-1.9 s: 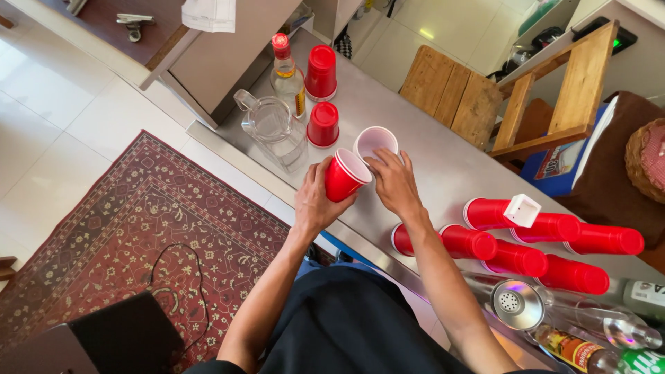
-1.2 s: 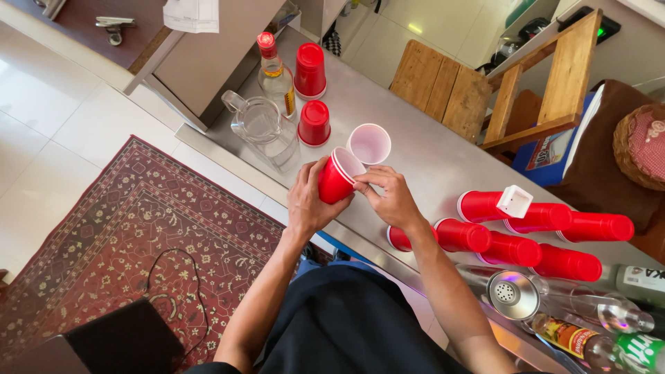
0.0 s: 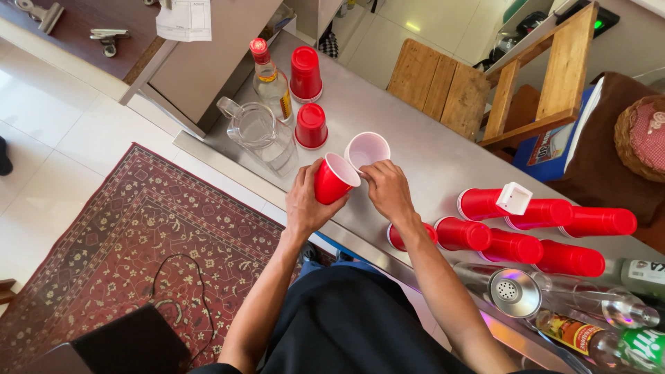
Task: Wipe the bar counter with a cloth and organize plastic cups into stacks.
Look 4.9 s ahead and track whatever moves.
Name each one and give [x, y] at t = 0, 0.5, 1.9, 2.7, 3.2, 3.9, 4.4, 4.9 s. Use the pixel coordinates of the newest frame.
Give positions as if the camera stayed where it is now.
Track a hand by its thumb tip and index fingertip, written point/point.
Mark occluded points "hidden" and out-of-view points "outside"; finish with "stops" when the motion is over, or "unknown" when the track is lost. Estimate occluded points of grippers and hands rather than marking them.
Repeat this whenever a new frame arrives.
stack of red plastic cups: [367, 153] [367, 153] [336, 162] [312, 166] stops
stack of red plastic cups: [400, 238] [400, 238] [400, 238] [400, 238] [400, 238] [438, 223] [390, 187] [368, 188]
left hand: [347, 196]/[321, 158] [345, 199]/[319, 159] [332, 199]/[309, 166] [324, 197]/[302, 172] [417, 224]/[421, 195] [428, 230]/[427, 205] [379, 208]/[365, 179] [373, 218]/[349, 171]
right hand: [367, 176]/[361, 171] [357, 180]/[357, 166] [331, 185]/[329, 176] [321, 192]/[319, 172] [438, 205]/[446, 191] [448, 223]/[453, 212] [411, 185]/[408, 181] [371, 202]/[371, 195]

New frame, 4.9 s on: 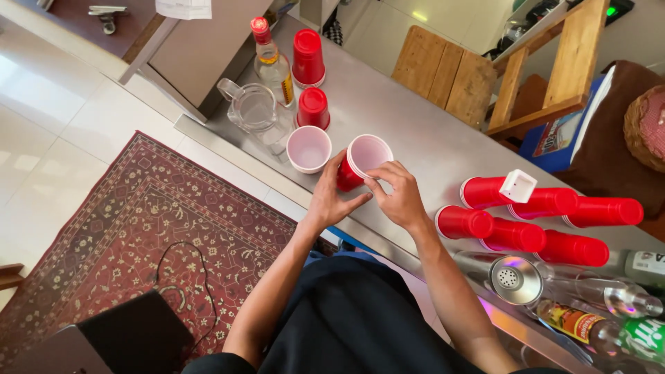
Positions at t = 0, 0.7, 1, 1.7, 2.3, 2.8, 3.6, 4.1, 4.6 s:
stack of red plastic cups: [363, 163] [412, 168] [431, 163] [402, 166] [397, 161] stops
red plastic cup: hidden hidden hidden [415, 147] [344, 158] [361, 180] [350, 183] [354, 179] [376, 169]
red plastic cup: hidden hidden hidden [439, 145] [360, 147] [382, 164] [407, 160] [402, 157] hidden
left hand: [369, 196]/[345, 149] [408, 192]/[396, 148] [419, 191]/[412, 143] [398, 196]/[380, 135] [357, 181]/[329, 136] [375, 198]/[352, 155] [359, 204]/[334, 165] [361, 200]/[337, 162] [379, 191]/[363, 150]
right hand: [367, 180]/[367, 173] [408, 187]/[409, 179] [423, 184]/[425, 177] [427, 170]/[432, 164] [360, 177]/[362, 170] [388, 184]/[387, 178] [408, 176]/[411, 168] [393, 180]/[388, 169] [412, 178]/[417, 164]

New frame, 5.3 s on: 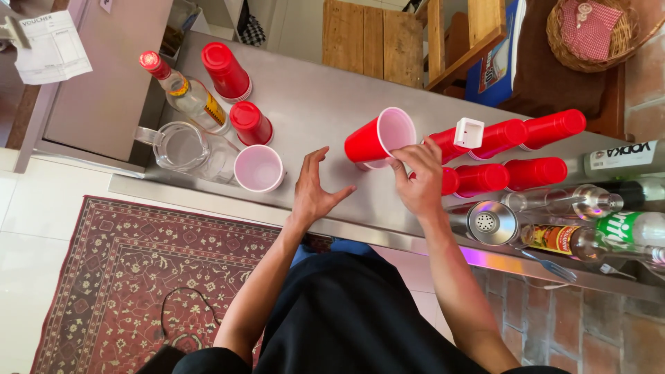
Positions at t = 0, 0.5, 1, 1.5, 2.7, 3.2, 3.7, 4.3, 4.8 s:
stack of red plastic cups: [372, 162] [372, 162] [388, 152] [381, 152] stops
red plastic cup: [379, 138] [396, 141] [387, 150] hidden hidden hidden hidden hidden hidden
stack of red plastic cups: [446, 181] [446, 181] [446, 181] [425, 179] [441, 178] [396, 153] [359, 148] [355, 149] [363, 157]
left hand: [353, 189]/[326, 147] [364, 183]/[341, 141] [375, 179]/[355, 135] [400, 179]/[389, 133] [455, 191]/[460, 159] [405, 159]/[388, 129] [360, 164]/[336, 139] [357, 174]/[336, 131] [372, 177]/[353, 122]
right hand: [389, 158]/[392, 154] [394, 162]/[396, 157] [382, 177]/[376, 168] [415, 170]/[421, 160] [488, 190]/[497, 179] [435, 157]/[440, 146] [391, 142]/[393, 127] [366, 153]/[366, 148] [412, 139]/[413, 139]

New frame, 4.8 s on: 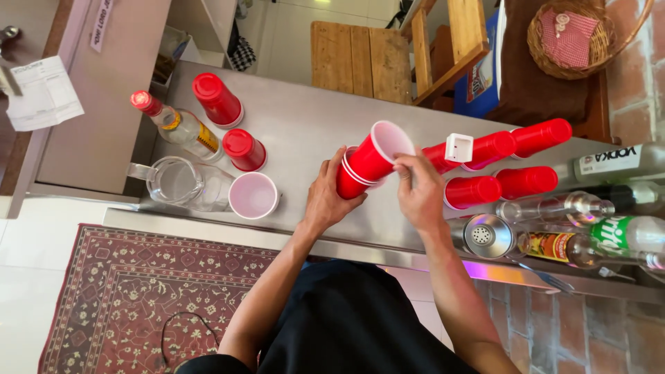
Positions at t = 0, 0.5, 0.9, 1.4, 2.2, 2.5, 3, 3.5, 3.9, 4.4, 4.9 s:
stack of red plastic cups: [370, 172] [370, 172] [370, 172] [370, 172] [370, 172] [370, 172] [370, 172] [370, 172] [370, 172] [369, 166] [352, 169]
stack of red plastic cups: [353, 177] [345, 171] [331, 172] [335, 175] [328, 175] [327, 173] [333, 174] [334, 169] [364, 147] [370, 164] hidden
red plastic cup: [380, 152] [403, 152] [371, 164] hidden hidden hidden hidden hidden hidden hidden hidden
red plastic cup: hidden hidden hidden hidden [371, 145] [381, 151] [369, 162] hidden hidden hidden hidden
left hand: [362, 198]/[340, 145] [357, 192]/[325, 146] [345, 191]/[306, 149] [343, 196]/[317, 150] [338, 193]/[312, 151] [337, 192]/[308, 151] [342, 193]/[316, 152] [348, 192]/[318, 149] [349, 196]/[320, 150] [350, 196]/[323, 152] [348, 193]/[324, 154]
right hand: [398, 162]/[399, 161] [417, 165]/[415, 166] [368, 187]/[367, 186] [367, 178]/[366, 175] [392, 161]/[391, 162] [392, 169]/[389, 166] [365, 185]/[364, 183] [342, 197]/[345, 181] [374, 172]/[378, 167] [364, 187]/[363, 183] [352, 194]/[345, 185]

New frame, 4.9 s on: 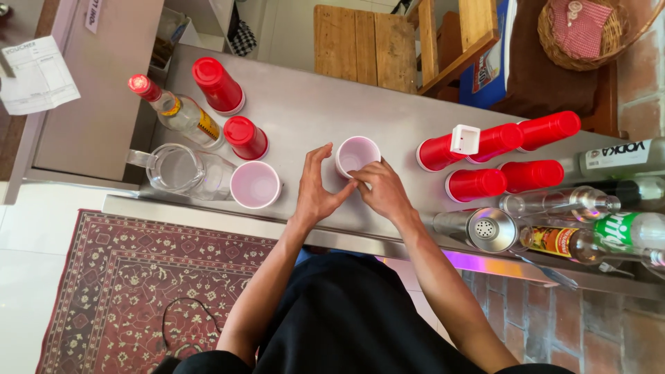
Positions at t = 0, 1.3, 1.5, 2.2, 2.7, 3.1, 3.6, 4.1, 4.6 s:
stack of red plastic cups: [357, 158] [314, 179] [340, 171] [395, 168] [401, 169] stops
small white square container: [465, 139] [465, 139] [465, 139] [465, 139] [465, 139] [465, 141] [460, 141] [453, 128] [395, 112]
left hand: [353, 183]/[329, 143] [311, 202]/[284, 180] [333, 195]/[307, 168] [392, 187]/[383, 153] [454, 161]/[457, 120] [472, 145]/[477, 112] [474, 139]/[476, 121] [465, 128]/[464, 105] [400, 122]/[390, 98]
right hand: [356, 184]/[350, 175] [319, 201]/[313, 194] [338, 195]/[335, 186] [392, 189]/[395, 175] [451, 163]/[466, 146] [459, 155]/[491, 129] [459, 145]/[491, 123] [447, 135]/[483, 115] [388, 133]/[411, 103]

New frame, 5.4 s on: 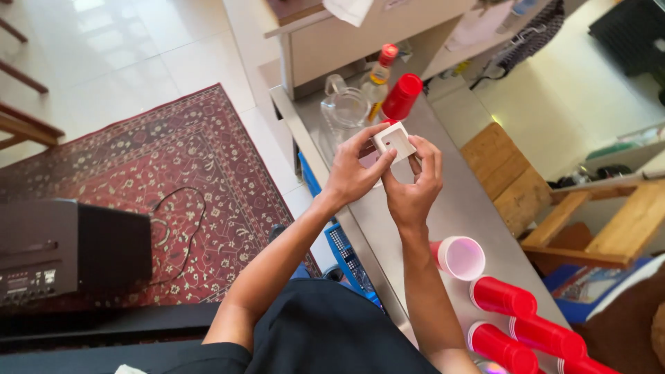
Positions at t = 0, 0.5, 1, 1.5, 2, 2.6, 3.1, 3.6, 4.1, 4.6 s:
small white square container: [394, 143] [338, 100] [345, 48] [355, 2] outside outside outside outside outside hidden
left hand: [394, 153]/[389, 125] [331, 105]/[327, 78] [333, 47]/[332, 19] [346, 0]/outside outside outside outside outside [406, 167]/[438, 140] [448, 277]/[487, 258]
right hand: [385, 155]/[409, 135] [324, 111]/[343, 88] [330, 55]/[348, 33] [343, 10]/outside outside outside outside [341, 16]/outside [396, 153]/[430, 149] [435, 253]/[476, 262]

